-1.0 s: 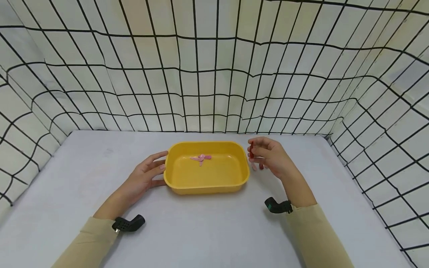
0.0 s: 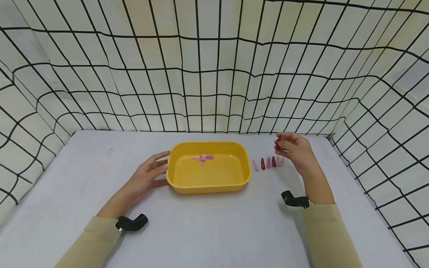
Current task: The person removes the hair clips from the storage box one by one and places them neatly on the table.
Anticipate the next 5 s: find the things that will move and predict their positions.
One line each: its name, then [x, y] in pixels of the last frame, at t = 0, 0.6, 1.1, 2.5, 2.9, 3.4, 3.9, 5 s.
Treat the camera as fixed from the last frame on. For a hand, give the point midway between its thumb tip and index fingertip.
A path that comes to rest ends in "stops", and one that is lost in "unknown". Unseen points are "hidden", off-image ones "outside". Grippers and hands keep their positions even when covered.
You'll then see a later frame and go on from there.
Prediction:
dark red hair clip: [278, 144] [284, 145] [288, 149] [288, 160] stops
right hand: [268, 139] [275, 140] [279, 144] [279, 157] [280, 152] [269, 142] [238, 141] [195, 162]

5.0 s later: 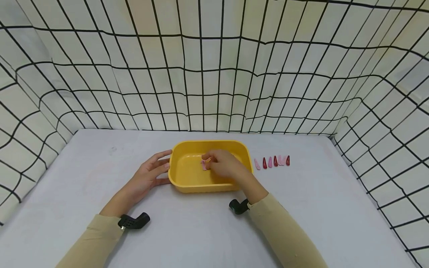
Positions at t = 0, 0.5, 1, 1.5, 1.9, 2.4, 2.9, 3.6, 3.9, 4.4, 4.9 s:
light pink hair clip: hidden hidden hidden [215, 155] [217, 159] [234, 154] [235, 150] [236, 150] [238, 149] [241, 151] [242, 146]
right hand: [196, 161] [197, 163] [194, 166] [205, 153] [205, 151] [226, 147] [229, 146] [229, 144] [230, 142] [232, 141] [236, 138]

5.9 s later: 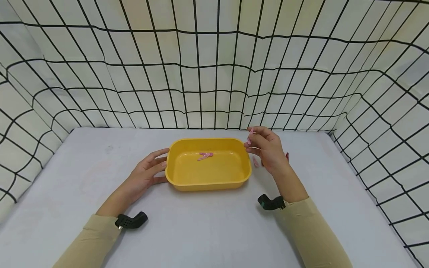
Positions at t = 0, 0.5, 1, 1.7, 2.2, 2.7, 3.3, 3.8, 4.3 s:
light pink hair clip: [250, 137] [260, 144] [278, 142] [289, 144] [294, 146] [297, 149] [298, 155] [295, 156] [291, 157]
right hand: [241, 133] [250, 139] [267, 138] [278, 139] [284, 142] [288, 146] [289, 153] [287, 155] [285, 148]

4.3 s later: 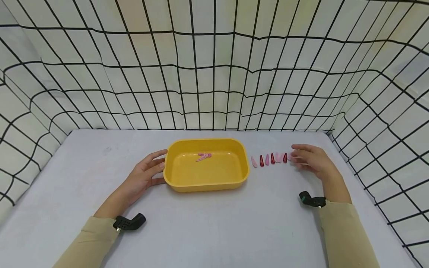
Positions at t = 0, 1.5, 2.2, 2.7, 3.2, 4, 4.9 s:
light pink hair clip: [202, 158] [202, 158] [202, 158] [200, 164] [198, 167] [196, 157] [248, 153]
right hand: [283, 149] [198, 140] [193, 156] [189, 162] [191, 171] [187, 158] [237, 150]

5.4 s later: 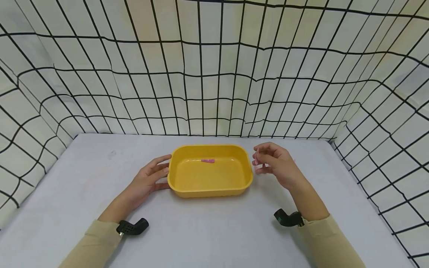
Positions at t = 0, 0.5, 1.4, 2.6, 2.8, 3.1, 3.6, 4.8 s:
light pink hair clip: [256, 159] [260, 156] [280, 149] [291, 152] [292, 153] [294, 155] [295, 159] [292, 162]
right hand: [247, 153] [250, 151] [270, 144] [281, 146] [282, 147] [284, 150] [286, 155] [286, 164]

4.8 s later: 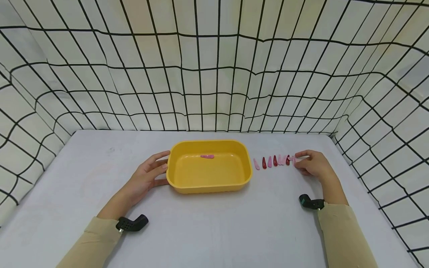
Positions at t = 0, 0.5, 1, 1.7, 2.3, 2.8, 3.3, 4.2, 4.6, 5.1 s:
light pink hair clip: [292, 158] [291, 157] [294, 158] [299, 158] [301, 159] [299, 156] [299, 158] stops
right hand: [286, 159] [285, 160] [291, 157] [285, 161] [290, 160] [288, 155] [290, 157] [254, 140] [226, 139] [206, 147]

